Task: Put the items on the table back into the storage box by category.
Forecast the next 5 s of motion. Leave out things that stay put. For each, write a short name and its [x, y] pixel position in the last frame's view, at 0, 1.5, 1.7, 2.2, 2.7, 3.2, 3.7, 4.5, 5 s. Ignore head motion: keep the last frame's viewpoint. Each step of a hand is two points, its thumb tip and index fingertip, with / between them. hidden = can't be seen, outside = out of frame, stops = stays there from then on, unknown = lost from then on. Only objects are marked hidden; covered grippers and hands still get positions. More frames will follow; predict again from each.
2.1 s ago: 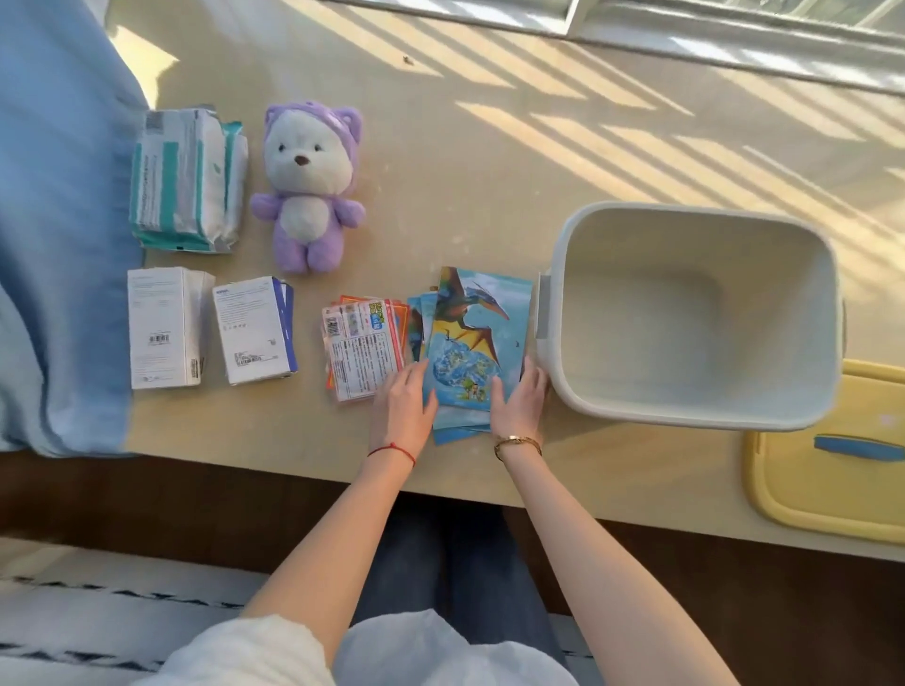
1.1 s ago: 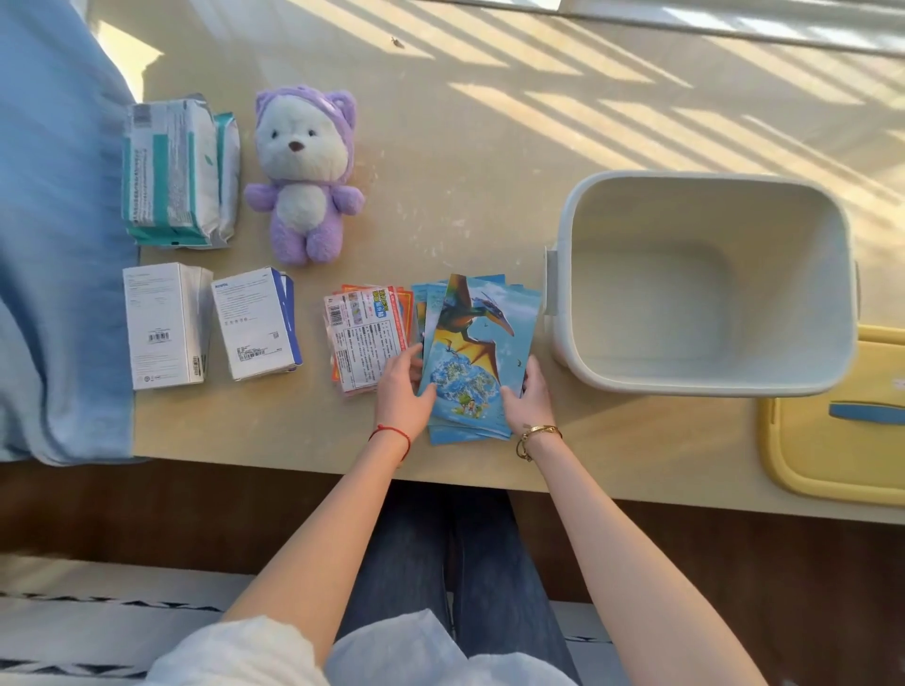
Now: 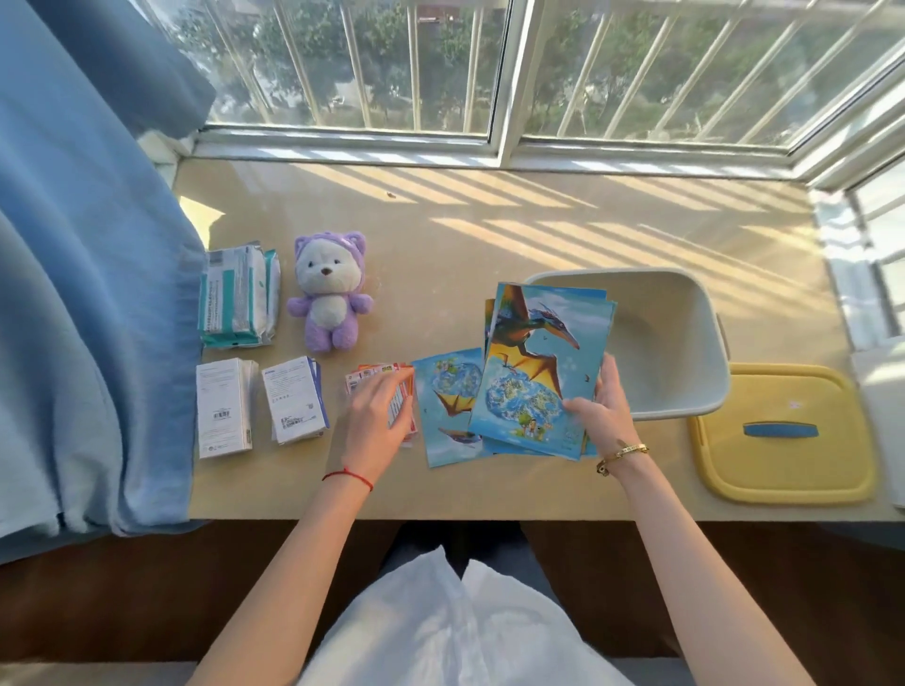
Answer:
single blue dinosaur packet: [450, 406] [450, 406] [450, 406] [450, 406] [453, 405] [453, 409] [454, 409] [468, 398] [591, 357]
bunch of orange and white packets: [378, 393] [378, 393] [378, 393] [378, 393] [378, 400] [377, 401] [378, 401] [350, 391] [463, 348]
left hand: [405, 400]/[409, 372] [448, 393]/[447, 371] [390, 401]/[388, 377] [370, 428]/[360, 397] [382, 431]/[356, 392] [382, 429]/[360, 388] [383, 427]/[362, 387] [355, 429]/[338, 369] [461, 396]/[443, 322]
right hand: [563, 403]/[576, 360] [592, 350]/[593, 327] [547, 364]/[548, 341] [458, 409]/[481, 384] [461, 420]/[490, 386] [466, 421]/[474, 395] [465, 421]/[475, 395] [484, 413]/[490, 384] [612, 371]/[623, 341]

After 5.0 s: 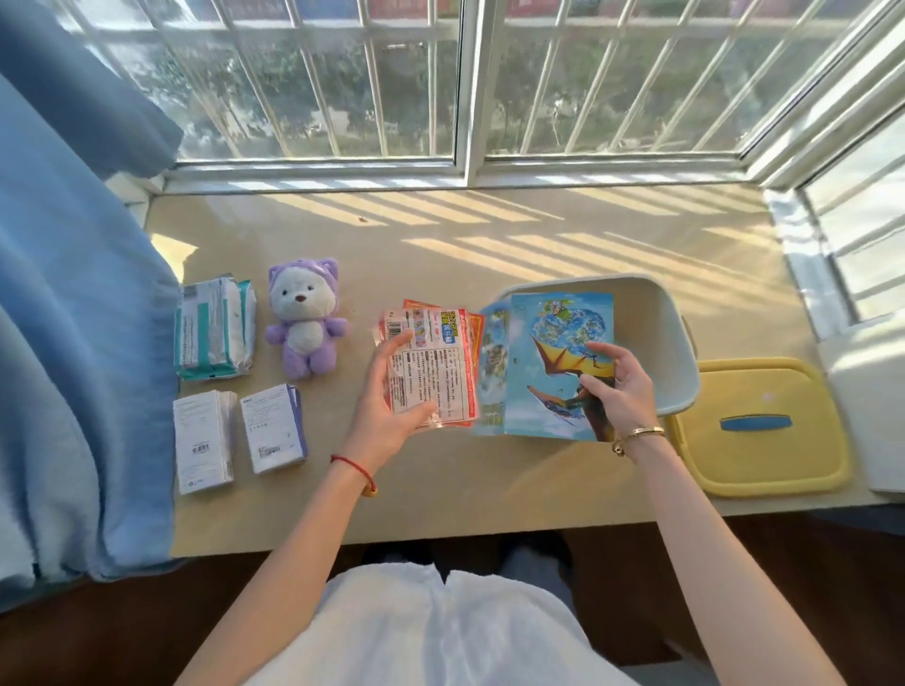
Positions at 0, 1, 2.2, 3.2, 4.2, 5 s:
single blue dinosaur packet: [560, 365] [581, 348] [542, 362] stops
bunch of orange and white packets: [430, 365] [526, 359] [608, 355] [601, 363] stops
left hand: [432, 413]/[410, 341] [546, 397]/[516, 342] [620, 375]/[603, 330] [576, 385]/[573, 364] outside/[122, 662] [82, 516]/[77, 485]
right hand: [580, 378]/[589, 348] [601, 355]/[600, 328] [699, 344]/[702, 326] [711, 371]/[708, 345] [425, 532]/[416, 493] [280, 458]/[293, 418]

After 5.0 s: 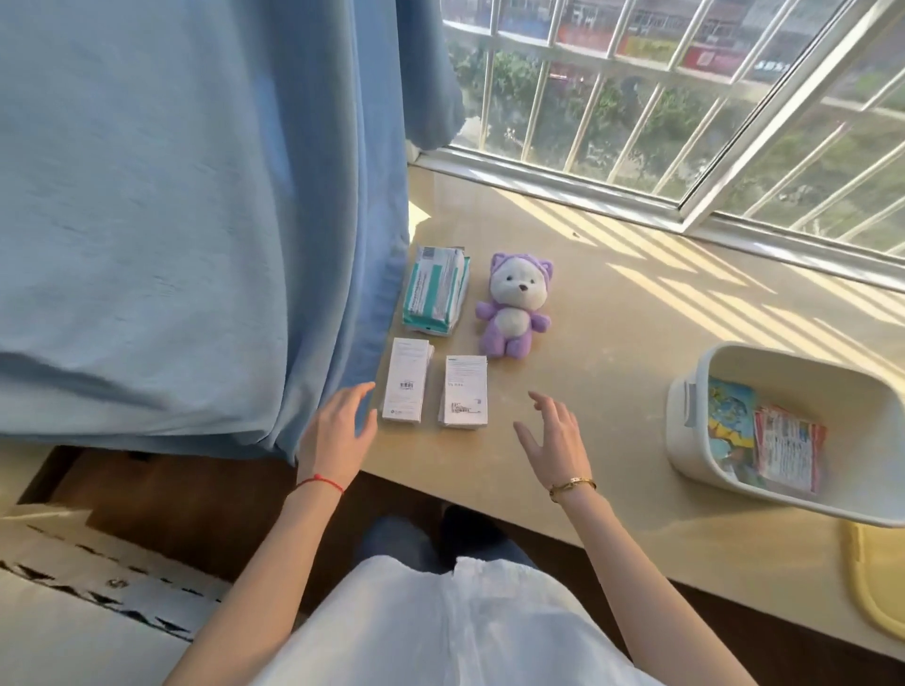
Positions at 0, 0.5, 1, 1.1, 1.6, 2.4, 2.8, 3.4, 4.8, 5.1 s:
white and blue box: [465, 390] [465, 390] [466, 392] [467, 392] [465, 393] [499, 393] [521, 401] [547, 408] outside [854, 454]
white and blue box: [450, 404] [450, 404] [450, 404] [450, 404] [450, 404] [461, 398] [461, 398] [466, 383] [784, 462] [758, 424]
left hand: [373, 413]/[371, 387] [396, 384]/[388, 351] [399, 398]/[394, 355] [396, 398]/[396, 354] [390, 394]/[385, 353] [452, 406]/[455, 375] [462, 416]/[456, 370] [464, 403]/[465, 354] [805, 509]/[805, 441] [776, 463]/[777, 401]
right hand: [517, 425]/[531, 396] [470, 391]/[492, 369] [469, 404]/[489, 372] [472, 405]/[490, 372] [466, 404]/[488, 374] [499, 405]/[523, 378] [521, 411]/[547, 387] [545, 421]/[573, 396] outside [867, 474]/[897, 443]

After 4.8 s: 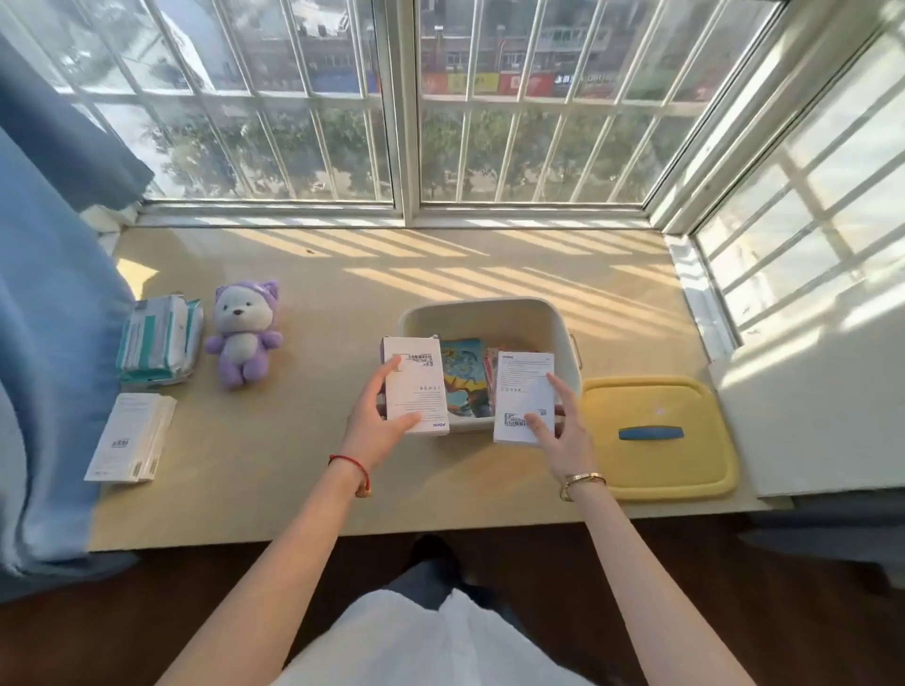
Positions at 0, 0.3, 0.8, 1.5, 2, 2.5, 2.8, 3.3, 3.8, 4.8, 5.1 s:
white and blue box: [523, 397] [503, 360] [478, 360] stops
white and blue box: [416, 385] [427, 356] [443, 355] [442, 360] stops
tall white barcode box: [123, 437] [123, 437] [123, 437] [123, 437] [123, 437] [123, 437] [123, 437] [123, 437] [123, 437] [116, 432] [79, 435]
tall white barcode box: [156, 437] [156, 437] [156, 437] [156, 437] [156, 437] [156, 437] [156, 437] [156, 437] [156, 437] [156, 437] [136, 434]
left hand: [415, 417]/[399, 361] [430, 388]/[418, 337] [442, 376]/[433, 341] [441, 372]/[429, 343] [409, 377]/[409, 355] [290, 471]/[282, 439] [112, 555]/[102, 523] outside outside [78, 447]/[78, 407] [41, 457]/[36, 415]
right hand: [525, 413]/[547, 375] [506, 373]/[522, 340] [483, 363]/[488, 337] [492, 359]/[496, 338] [533, 363]/[535, 344] [491, 403]/[487, 376] [389, 440]/[384, 412] [193, 516]/[202, 480] [161, 448]/[175, 415] [139, 435]/[161, 410] [106, 451]/[158, 412]

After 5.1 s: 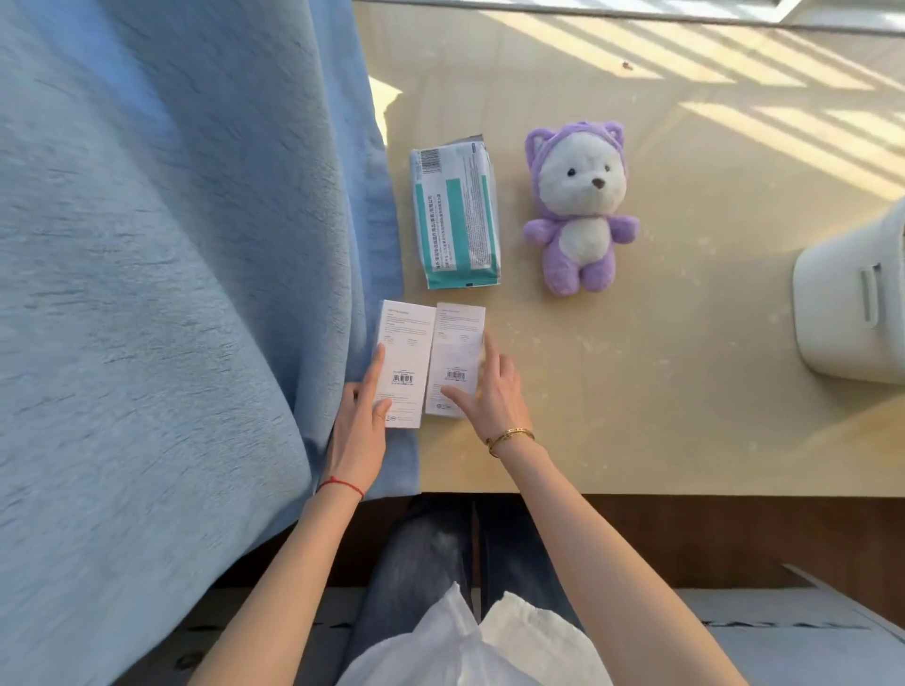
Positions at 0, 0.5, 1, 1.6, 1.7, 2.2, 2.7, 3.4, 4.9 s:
tall white barcode box: [403, 364] [399, 364] [508, 389] outside outside outside outside outside outside
tall white barcode box: [455, 359] [458, 368] [620, 412] outside outside outside outside outside outside
left hand: [384, 397]/[374, 344] [386, 396]/[370, 347] [490, 434]/[482, 365] outside outside outside outside outside/[901, 268] outside
right hand: [445, 388]/[488, 335] [461, 393]/[488, 360] [643, 444]/[668, 396] outside outside outside outside outside outside

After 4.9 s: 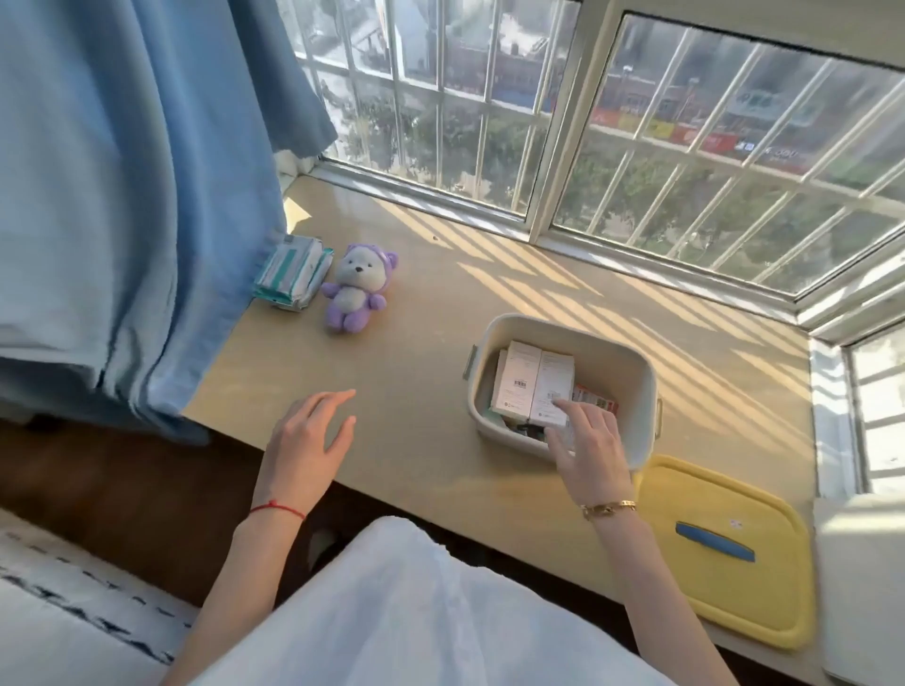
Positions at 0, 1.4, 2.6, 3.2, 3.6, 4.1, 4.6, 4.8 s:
teal and white wipes pack: [287, 270] [287, 270] [275, 263] [231, 257] [229, 260] [195, 256] [215, 289] [268, 335]
teal and white wipes pack: [317, 276] [317, 276] [317, 276] [302, 275] [290, 276] [276, 299] [318, 370] [375, 422]
left hand: [348, 422]/[352, 396] [154, 262]/[165, 238] [256, 263]/[263, 235] [212, 260]/[219, 240] [203, 263]/[213, 237] [167, 261]/[173, 224] [175, 293]/[193, 257] [228, 345]/[247, 305]
right hand: [550, 435]/[555, 404] [292, 303]/[308, 277] [303, 274]/[314, 261] [287, 285]/[306, 259] [275, 280]/[292, 257] [246, 305]/[275, 280] [280, 379]/[321, 352] [337, 439]/[381, 410]

